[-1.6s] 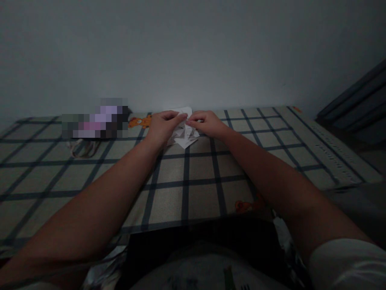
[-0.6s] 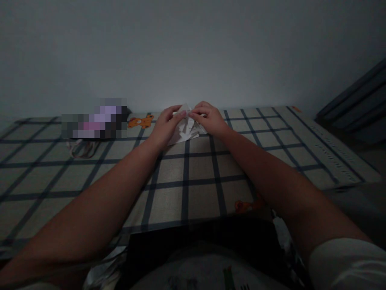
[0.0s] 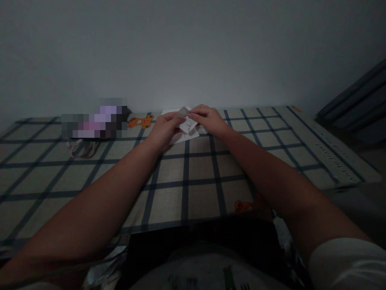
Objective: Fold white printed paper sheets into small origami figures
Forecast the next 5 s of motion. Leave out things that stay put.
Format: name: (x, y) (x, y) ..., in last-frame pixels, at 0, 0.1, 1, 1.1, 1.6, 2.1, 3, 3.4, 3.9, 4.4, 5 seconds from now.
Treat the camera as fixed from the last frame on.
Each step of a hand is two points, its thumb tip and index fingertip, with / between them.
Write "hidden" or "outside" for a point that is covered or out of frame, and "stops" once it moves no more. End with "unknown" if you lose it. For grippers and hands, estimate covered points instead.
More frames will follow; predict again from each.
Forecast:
folded white printed paper: (187, 122) (187, 121) (188, 114) (189, 117) (188, 122) (188, 123) (189, 126) stops
left hand: (186, 120)/(188, 118) (187, 119)/(188, 118) (180, 108)/(186, 112) (183, 112)/(188, 114) (188, 115)/(187, 116) (186, 113)/(187, 119) (187, 116)/(187, 119) (189, 118)/(187, 121) stops
right hand: (188, 115)/(186, 116) (188, 115)/(187, 117) (190, 111)/(189, 114) (190, 112)/(189, 114) (188, 115)/(188, 118) (189, 113)/(192, 117) (189, 114)/(191, 118) (190, 113)/(191, 117) (192, 110)/(191, 112) (192, 113)/(193, 113) (192, 107)/(194, 115)

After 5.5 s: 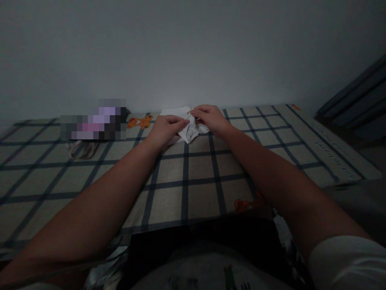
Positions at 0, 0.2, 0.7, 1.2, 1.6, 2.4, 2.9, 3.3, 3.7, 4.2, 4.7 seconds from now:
folded white printed paper: (189, 129) (189, 129) (189, 128) (187, 120) (187, 119) (189, 120) (189, 120) (190, 121) (191, 120) (192, 118) (194, 118)
left hand: (190, 121)/(188, 124) (190, 121)/(188, 124) (191, 120)/(189, 124) (184, 114)/(186, 115) (186, 115)/(186, 116) (185, 116)/(186, 113) (186, 119)/(185, 108) (187, 119)/(185, 107) (189, 121)/(185, 107) (191, 124)/(186, 106) (192, 126)/(186, 105)
right hand: (189, 111)/(193, 117) (191, 109)/(193, 116) (191, 105)/(194, 115) (186, 115)/(192, 115) (187, 115)/(193, 115) (187, 117)/(191, 118) (188, 115)/(191, 116) (187, 116)/(191, 116) (187, 115)/(192, 114) (189, 113)/(198, 115) (190, 110)/(199, 112)

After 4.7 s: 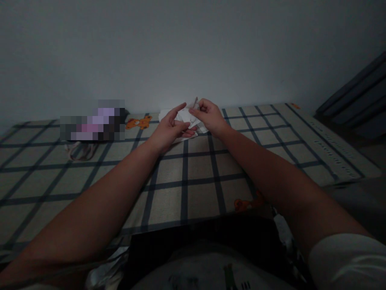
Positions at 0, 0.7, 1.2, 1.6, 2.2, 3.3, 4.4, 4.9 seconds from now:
folded white printed paper: (193, 118) (190, 120) (186, 119) (187, 121) (185, 118) stops
left hand: (191, 126)/(185, 105) (187, 119)/(186, 110) (184, 115)/(183, 116) (184, 117)/(183, 115) (183, 117)/(179, 107) (192, 123)/(189, 126) (180, 113)/(180, 108) (182, 115)/(183, 114)
right hand: (189, 110)/(198, 112) (187, 114)/(194, 114) (188, 114)/(190, 114) (189, 116)/(188, 113) (191, 113)/(186, 110) (187, 114)/(192, 117) (189, 115)/(185, 109) (190, 112)/(191, 115)

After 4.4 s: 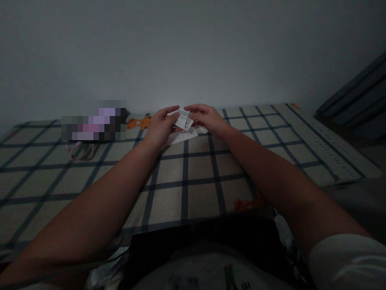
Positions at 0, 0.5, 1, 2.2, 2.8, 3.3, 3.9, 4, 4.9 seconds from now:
folded white printed paper: (184, 118) (185, 118) (185, 121) (182, 116) (184, 111) (182, 115) stops
right hand: (189, 115)/(185, 109) (190, 112)/(191, 115) (190, 116)/(190, 110) (186, 115)/(189, 118) (185, 119)/(189, 117) (194, 118)/(185, 112) (189, 120)/(183, 112) (189, 121)/(182, 112) (188, 123)/(182, 111)

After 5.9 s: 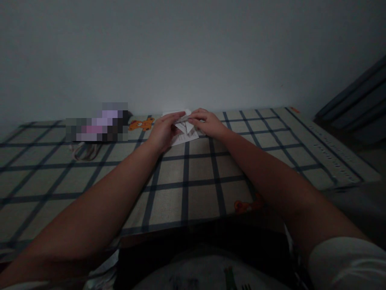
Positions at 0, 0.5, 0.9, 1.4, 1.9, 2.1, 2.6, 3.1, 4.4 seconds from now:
folded white printed paper: (185, 126) (186, 125) (183, 119) (180, 117) (184, 122) (186, 125) (187, 126) (186, 127) (186, 130)
left hand: (182, 117)/(185, 114) (185, 124)/(187, 117) (184, 118)/(184, 118) (182, 117)/(182, 117) (185, 120)/(184, 123) (187, 121)/(186, 124) (186, 124)/(185, 114) (188, 128)/(186, 115) (188, 119)/(185, 120)

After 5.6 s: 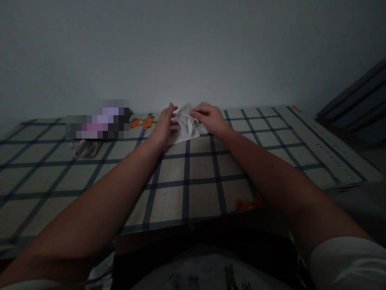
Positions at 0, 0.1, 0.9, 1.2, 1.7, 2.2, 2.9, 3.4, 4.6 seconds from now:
right hand: (190, 114)/(189, 115) (190, 113)/(189, 115) (190, 115)/(192, 117) (189, 117)/(191, 118) (190, 117)/(191, 115) (187, 116)/(190, 122) (186, 120)/(190, 126) (184, 122)/(190, 129) (185, 122)/(189, 130)

